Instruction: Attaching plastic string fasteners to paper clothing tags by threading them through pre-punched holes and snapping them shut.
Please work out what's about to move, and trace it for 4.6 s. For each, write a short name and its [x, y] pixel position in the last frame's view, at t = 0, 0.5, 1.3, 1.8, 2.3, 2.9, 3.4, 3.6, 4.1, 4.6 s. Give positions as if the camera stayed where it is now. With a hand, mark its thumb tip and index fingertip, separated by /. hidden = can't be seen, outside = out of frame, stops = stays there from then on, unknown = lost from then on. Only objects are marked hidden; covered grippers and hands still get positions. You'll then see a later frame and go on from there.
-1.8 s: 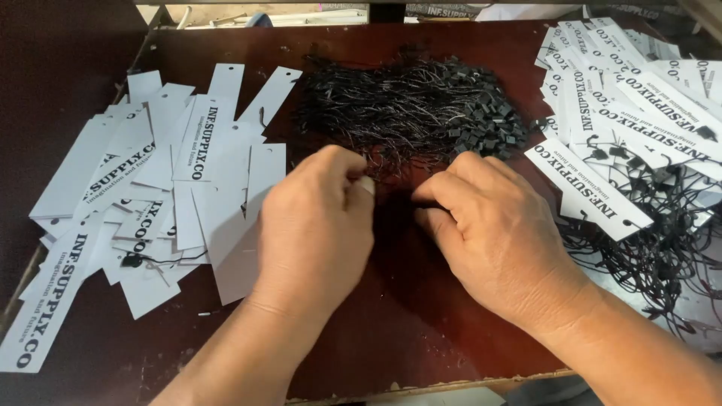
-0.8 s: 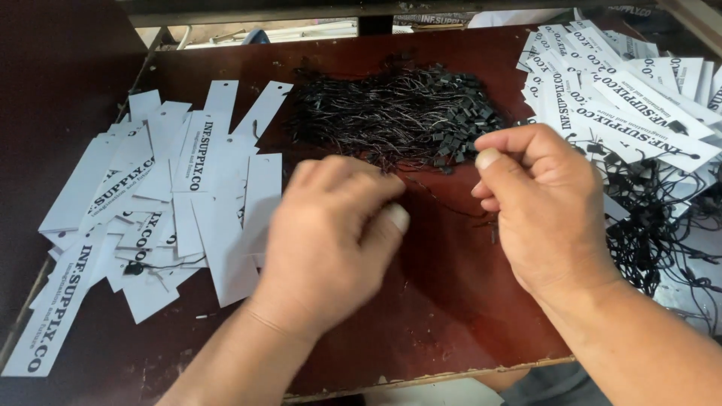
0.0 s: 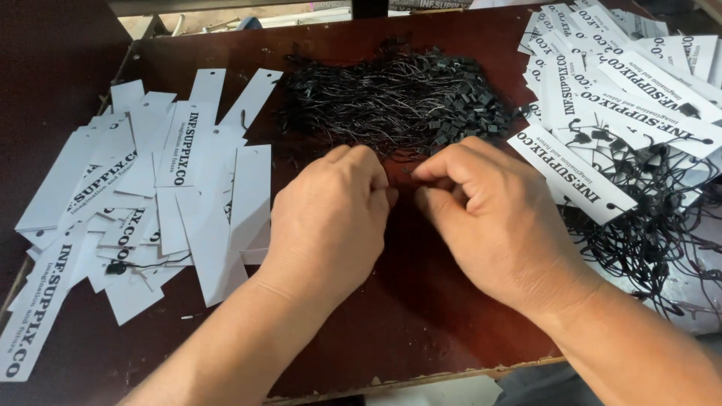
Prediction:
black string fastener: [404, 187] [400, 187] [427, 174] [443, 154] [453, 151] [499, 140] [429, 180] [427, 184] [433, 192] [431, 196]
left hand: [382, 191]/[374, 197] [395, 186]/[390, 197] [414, 184]/[423, 109] [402, 146]/[397, 159] [427, 164]/[426, 156] [340, 137]/[358, 133] [416, 168]/[431, 120] [415, 172]/[426, 123] [220, 143]/[153, 131] [195, 155]/[138, 162]
right hand: [420, 195]/[419, 190] [402, 211]/[411, 203] [441, 173]/[439, 179] [476, 144]/[487, 144] [480, 142]/[465, 140] [504, 132]/[495, 107] [422, 193]/[420, 183] [425, 196]/[418, 207] [437, 179]/[437, 192] [436, 183]/[438, 196]

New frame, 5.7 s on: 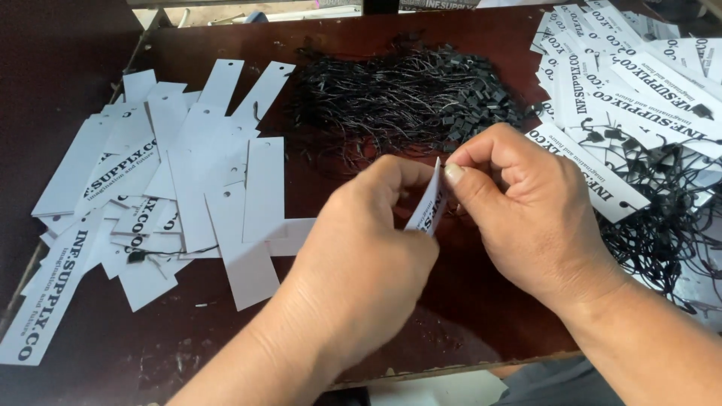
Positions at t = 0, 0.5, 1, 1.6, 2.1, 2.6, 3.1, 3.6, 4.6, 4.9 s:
white printed paper tag: [426, 205] [433, 188] [457, 241] [413, 211] [422, 116] [487, 82] [459, 113] [537, 70] outside [606, 64]
black string fastener: [447, 180] [446, 163] [438, 171] [429, 182] [418, 190] [447, 155] [411, 183] [504, 132] [567, 101] [586, 92]
left hand: [409, 243]/[448, 193] [428, 218]/[455, 174] [424, 169]/[429, 187] [411, 159]/[411, 188] [369, 150]/[379, 168] [275, 147]/[272, 170] [290, 167]/[295, 196] [312, 190]/[317, 189] [323, 204]/[332, 201] [334, 204]/[340, 195]
right hand: [453, 171]/[453, 185] [457, 172]/[451, 183] [444, 178]/[437, 187] [438, 194]/[430, 178] [446, 167]/[455, 192] [494, 129]/[497, 149] [460, 160]/[461, 155] [529, 122]/[526, 109] outside [482, 170]/[469, 152]

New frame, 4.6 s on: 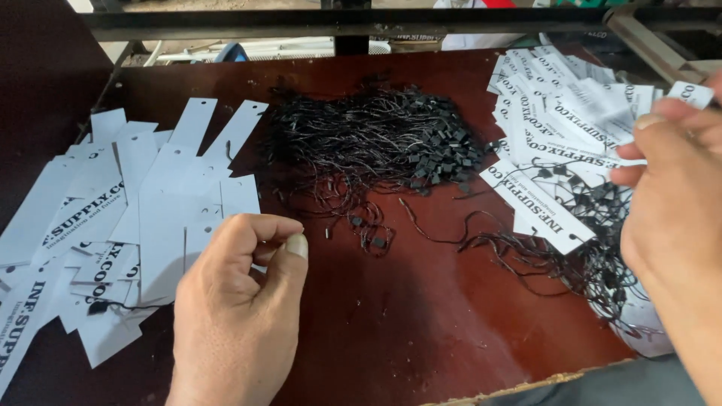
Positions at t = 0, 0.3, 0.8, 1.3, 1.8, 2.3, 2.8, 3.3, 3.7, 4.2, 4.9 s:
white printed paper tag: [686, 99] [552, 108] stops
black string fastener: [520, 141] [537, 133] stops
black string fastener: [377, 239] [377, 239] [377, 239] [358, 223] [359, 211] [381, 196] [361, 188] [422, 174] [507, 155] [394, 245] [395, 237]
left hand: [292, 246]/[302, 243] [303, 247]/[309, 237] [310, 250]/[316, 247] [314, 255]/[317, 252] [316, 252]/[316, 248] [359, 204]/[368, 201] [370, 213]/[385, 142] [337, 196]/[346, 204] [288, 192]/[298, 203] [355, 222]/[366, 197] [358, 226]/[352, 211]
right hand: [650, 121]/[699, 86] [444, 210]/[431, 193] [375, 249]/[363, 202] [361, 222]/[374, 230] [374, 212]/[387, 217] [391, 197]/[400, 206] [381, 192]/[375, 197] [445, 170]/[424, 165] [544, 144]/[532, 139] [438, 229]/[433, 191] [391, 259]/[396, 263]

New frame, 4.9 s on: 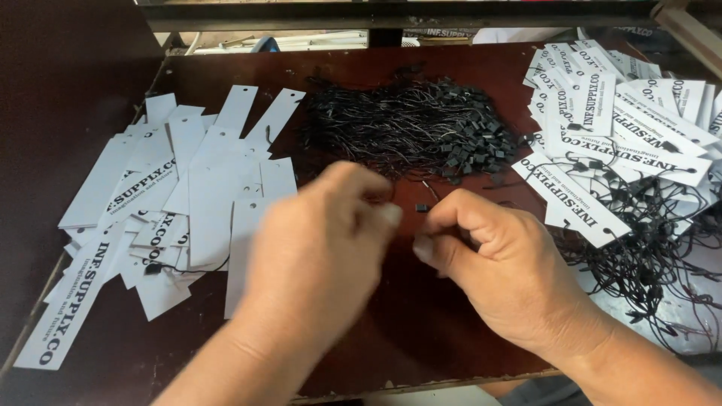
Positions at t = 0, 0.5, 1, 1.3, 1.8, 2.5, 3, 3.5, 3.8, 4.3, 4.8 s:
white printed paper tag: [243, 248] [243, 248] [237, 268] [235, 274] [265, 244] [421, 268] [433, 285] [489, 284] [481, 267] [500, 158] [480, 159]
black string fastener: [424, 223] [431, 249] [434, 253] [435, 253] [434, 256] [434, 221] [439, 215] [439, 215] [412, 211] [418, 212] [414, 206]
left hand: [391, 210]/[384, 196] [275, 233]/[236, 197] [252, 261]/[239, 197] [251, 254]/[219, 221] [263, 193]/[263, 183] [412, 250]/[431, 220] [432, 232]/[439, 222] [435, 217]/[434, 238] [406, 208]/[410, 232] [389, 201]/[390, 227] [334, 200]/[328, 211]
right hand: [420, 244]/[425, 248] [425, 236]/[430, 248] [426, 236]/[431, 248] [426, 238]/[431, 250] [423, 241]/[431, 252] [444, 225]/[443, 231] [451, 221]/[449, 227] [447, 237]/[432, 236] [427, 255]/[416, 198] [462, 202]/[442, 230] [472, 190]/[476, 195]

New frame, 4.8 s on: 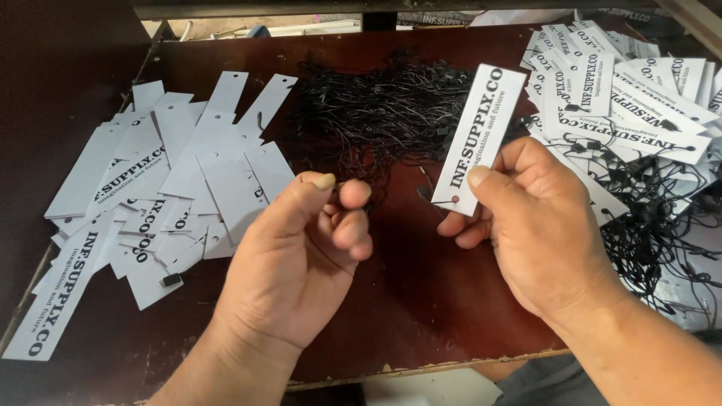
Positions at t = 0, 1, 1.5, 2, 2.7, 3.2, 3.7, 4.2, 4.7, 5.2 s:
white printed paper tag: [479, 140] [593, 99] [628, 71] [577, 99] [577, 99] [577, 99] hidden hidden hidden hidden
black string fastener: [412, 189] [530, 190] [578, 139] hidden hidden hidden hidden hidden hidden hidden
pile of tags with black strings: [626, 147] [626, 147] [626, 147] [626, 147] [626, 147] [626, 147] [614, 133] [615, 129] [618, 129] [630, 129]
left hand: [330, 184]/[324, 195] [435, 259]/[420, 281] [353, 196]/[359, 204] [355, 211]/[362, 216] [359, 217]/[366, 223] [365, 218]/[369, 225] [367, 221]/[372, 229] [367, 223]/[372, 228] [368, 222]/[373, 230] [369, 224]/[374, 234]
right hand: [471, 173]/[475, 178] [593, 125]/[601, 129] [648, 91]/[671, 67] [450, 216]/[450, 173] [460, 209]/[468, 216] [490, 193]/[501, 159] [534, 180]/[520, 144] [524, 172]/[502, 143] [524, 166]/[518, 143] [540, 169]/[538, 150]

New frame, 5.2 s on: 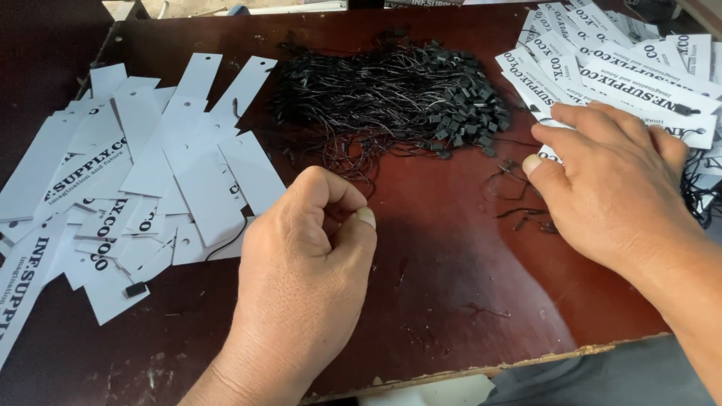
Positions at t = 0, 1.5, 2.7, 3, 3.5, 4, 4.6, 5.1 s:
black string fastener: hidden [495, 143] [436, 176] [439, 173] [447, 166] [454, 159] [462, 157] [497, 135]
pile of tags with black strings: [637, 113] [630, 129] stops
left hand: [356, 221]/[361, 231] [356, 226]/[361, 229] [358, 223]/[361, 229] [356, 226]/[358, 229] [362, 223]/[365, 230] [385, 224]/[388, 222] [429, 167]/[439, 165] [407, 153]/[415, 146]
right hand: [538, 157]/[535, 137] [507, 135]/[513, 129] [450, 177]/[466, 185] [463, 169]/[469, 176] [465, 161]/[474, 178] [482, 160]/[469, 157] [476, 163]/[478, 155] [563, 121]/[559, 107]

